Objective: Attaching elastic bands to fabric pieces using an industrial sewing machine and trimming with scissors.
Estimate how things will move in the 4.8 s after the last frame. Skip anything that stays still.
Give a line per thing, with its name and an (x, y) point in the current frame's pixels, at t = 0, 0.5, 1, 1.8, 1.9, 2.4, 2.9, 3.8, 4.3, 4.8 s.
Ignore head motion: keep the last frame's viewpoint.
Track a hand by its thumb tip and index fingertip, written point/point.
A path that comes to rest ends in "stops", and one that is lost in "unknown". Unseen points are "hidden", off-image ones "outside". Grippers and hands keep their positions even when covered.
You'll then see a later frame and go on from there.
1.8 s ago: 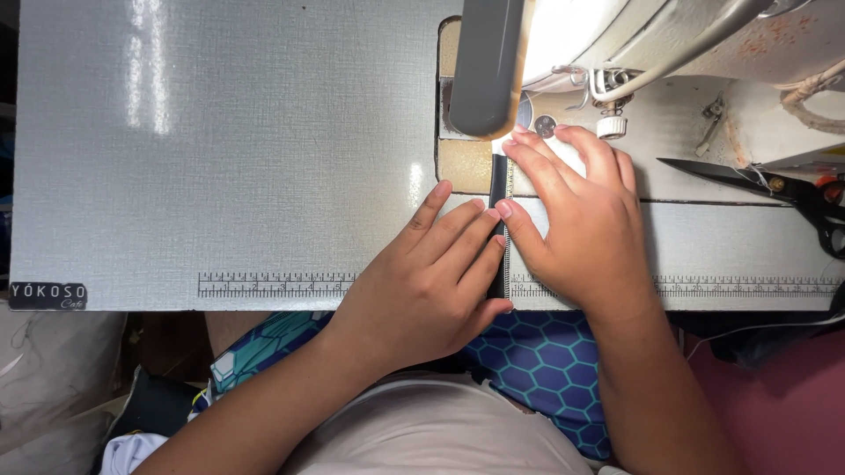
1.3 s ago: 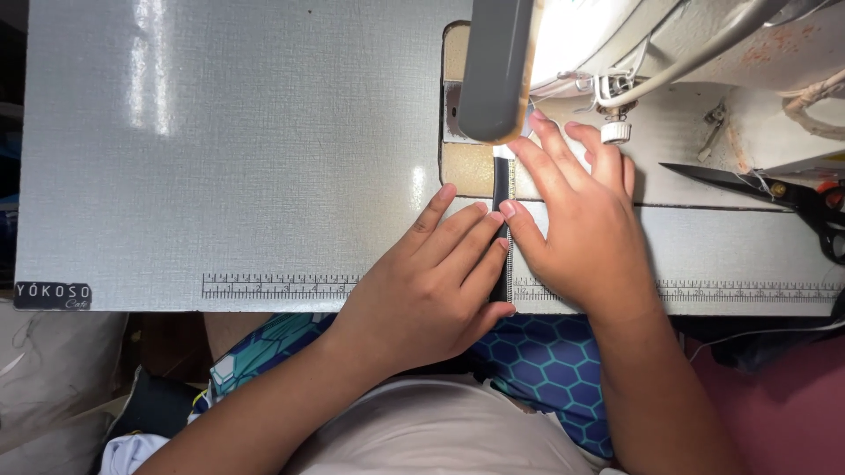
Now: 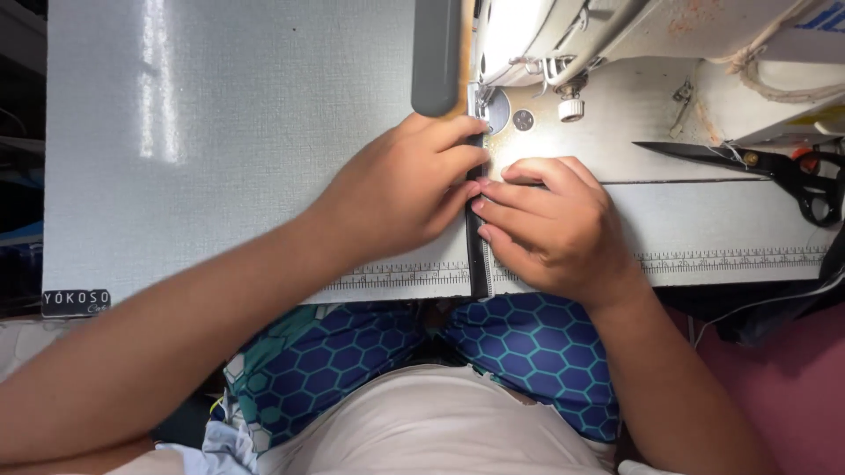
black elastic band strip with white fabric joins: (475, 224) (474, 211) (472, 212) (473, 207) (471, 205) (471, 208) (469, 212) stops
left hand: (475, 182)/(482, 167) (467, 166)/(467, 155) (466, 169)/(483, 126) (458, 164)/(481, 127) (459, 162)/(485, 113) (453, 163)/(463, 157) (453, 158)/(465, 148) (452, 155)/(465, 141) (455, 166)/(461, 156) (454, 164)/(457, 156)
right hand: (481, 217)/(475, 204) (467, 223)/(475, 193) (464, 222)/(474, 190) (475, 201)/(475, 172) (474, 203)/(473, 165) (468, 217)/(473, 180) (462, 229)/(469, 185) (464, 228)/(464, 186) (467, 216)/(472, 186) (464, 230)/(471, 191)

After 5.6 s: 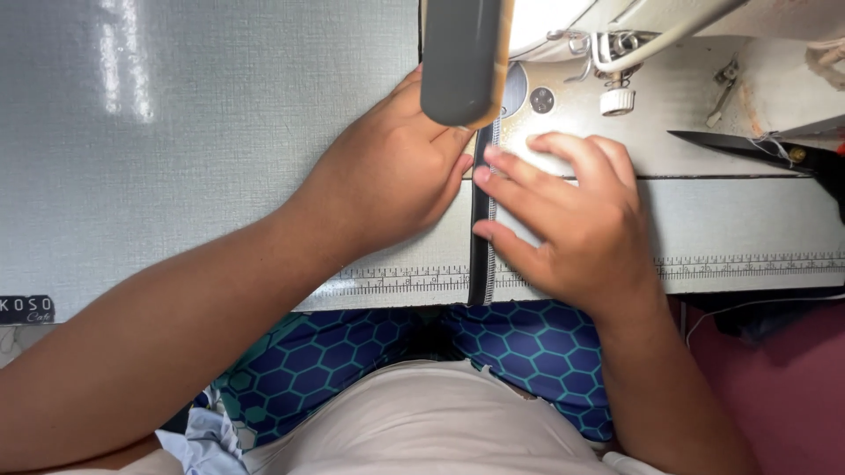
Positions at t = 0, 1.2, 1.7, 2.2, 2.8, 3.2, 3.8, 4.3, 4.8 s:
black elastic band strip with white fabric joins: (482, 208) (485, 204) (493, 210) (495, 204) (497, 199) (482, 217) (483, 202) (488, 197) (494, 203)
left hand: (461, 146)/(474, 126) (463, 157)/(478, 134) (455, 139)/(435, 177) (450, 140)/(426, 172) (452, 133)/(430, 151) (474, 170)/(447, 171) (471, 167)/(474, 119) (468, 157)/(482, 90) (471, 159)/(462, 104)
right hand: (472, 219)/(478, 174) (480, 210)/(480, 179) (479, 217)/(479, 173) (498, 189)/(525, 146) (515, 274)/(534, 227) (497, 337)/(486, 300) (484, 173)/(497, 116) (489, 169)/(502, 106) (500, 167)/(505, 108)

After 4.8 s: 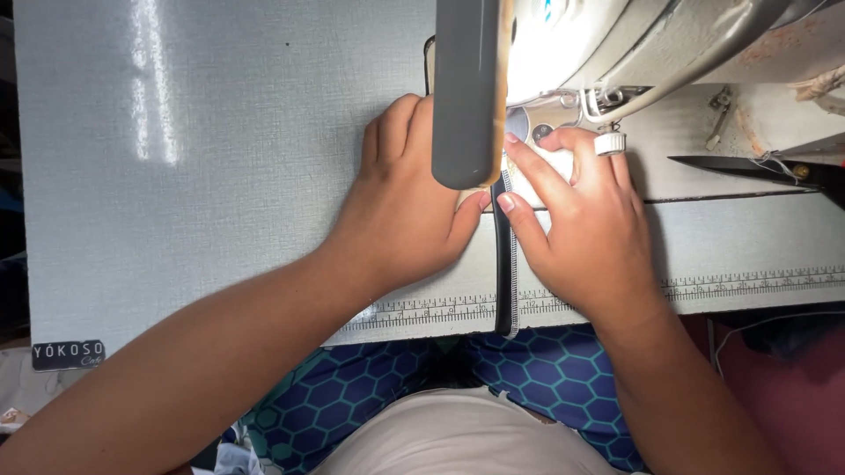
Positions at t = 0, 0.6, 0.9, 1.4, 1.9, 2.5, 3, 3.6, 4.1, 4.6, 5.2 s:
black elastic band strip with white fabric joins: (504, 231) (499, 233) (497, 231) (494, 239) (490, 240) (488, 235) (490, 237) stops
left hand: (480, 192)/(469, 143) (476, 173)/(466, 204) (470, 178)/(485, 191) (473, 181)/(475, 200) (481, 180)/(484, 190) (481, 183)/(476, 195) (480, 184)/(473, 196) (481, 182)/(476, 194) (480, 181)/(470, 199) (480, 182)/(464, 202) (481, 184)/(473, 192)
right hand: (508, 197)/(509, 142) (504, 223)/(498, 209) (498, 224)/(495, 211) (503, 217)/(493, 194) (497, 219)/(490, 194) (490, 223)/(489, 193) stops

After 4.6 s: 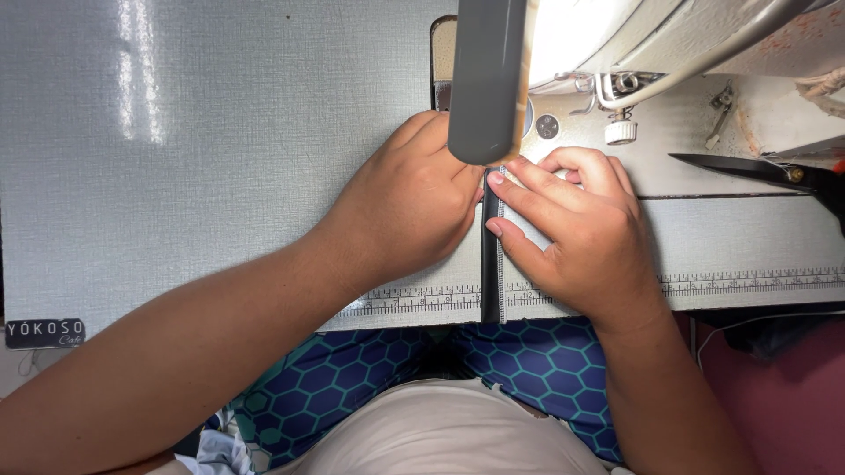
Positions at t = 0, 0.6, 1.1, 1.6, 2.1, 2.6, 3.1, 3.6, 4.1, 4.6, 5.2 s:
left hand: (482, 171)/(465, 191) (483, 173)/(475, 181) (483, 171)/(467, 185) (483, 169)/(460, 194) (480, 168)/(462, 194) (483, 171)/(460, 191) (478, 171)/(462, 193) (478, 164)/(479, 179) (469, 164)/(466, 190) (483, 184)/(491, 169) (476, 162)/(471, 188)

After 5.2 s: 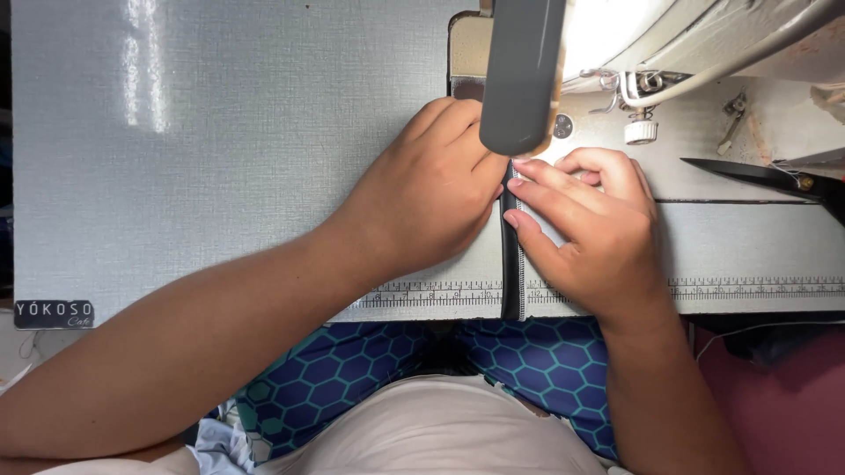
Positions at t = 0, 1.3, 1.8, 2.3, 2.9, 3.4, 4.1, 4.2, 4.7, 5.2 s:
left hand: (491, 159)/(484, 185) (487, 169)/(481, 169) (491, 157)/(469, 169) (503, 164)/(486, 169) (497, 167)/(497, 161) (503, 166)/(488, 179) (500, 174)/(485, 187) (517, 175)/(488, 187) stops
right hand: (514, 199)/(514, 186) (520, 201)/(519, 183) (500, 212)/(504, 177) (509, 207)/(511, 166) (508, 209)/(514, 161) (507, 209)/(510, 190) (561, 204)/(511, 195) (558, 202)/(511, 193) (561, 204)/(513, 186) (558, 209)/(511, 189)

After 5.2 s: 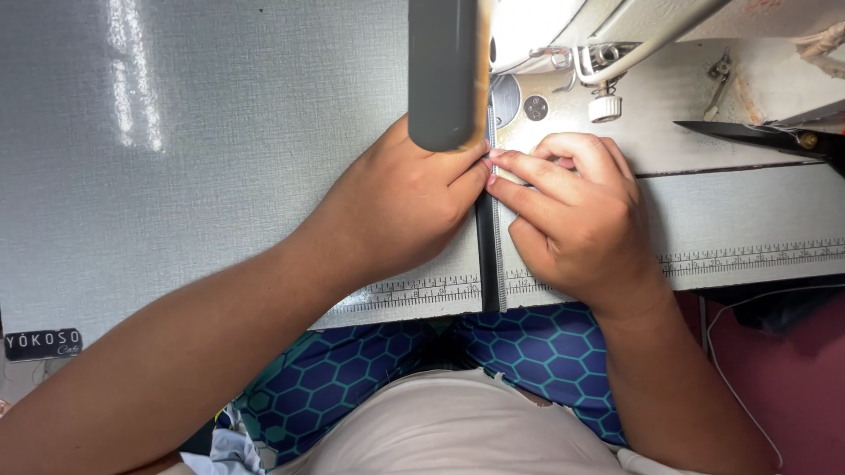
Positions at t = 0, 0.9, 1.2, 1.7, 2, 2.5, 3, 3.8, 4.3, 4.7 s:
black elastic band strip with white fabric joins: (487, 222) (488, 218) (487, 217) (485, 217) (490, 214) (497, 219) (490, 217) (513, 304) (500, 272) (482, 207)
left hand: (489, 161)/(465, 172) (491, 160)/(478, 160) (486, 160)/(468, 167) (481, 158)/(475, 168) (479, 156)/(463, 177) (462, 166)/(465, 147) (464, 170)/(427, 152) unknown
right hand: (537, 195)/(488, 178) (537, 195)/(489, 171) (533, 191)/(492, 177) (535, 192)/(492, 171) (531, 191)/(490, 175) (529, 191)/(487, 140) (472, 254)/(512, 235) (494, 357)/(468, 311) (506, 462)/(458, 439) (475, 249)/(517, 228)

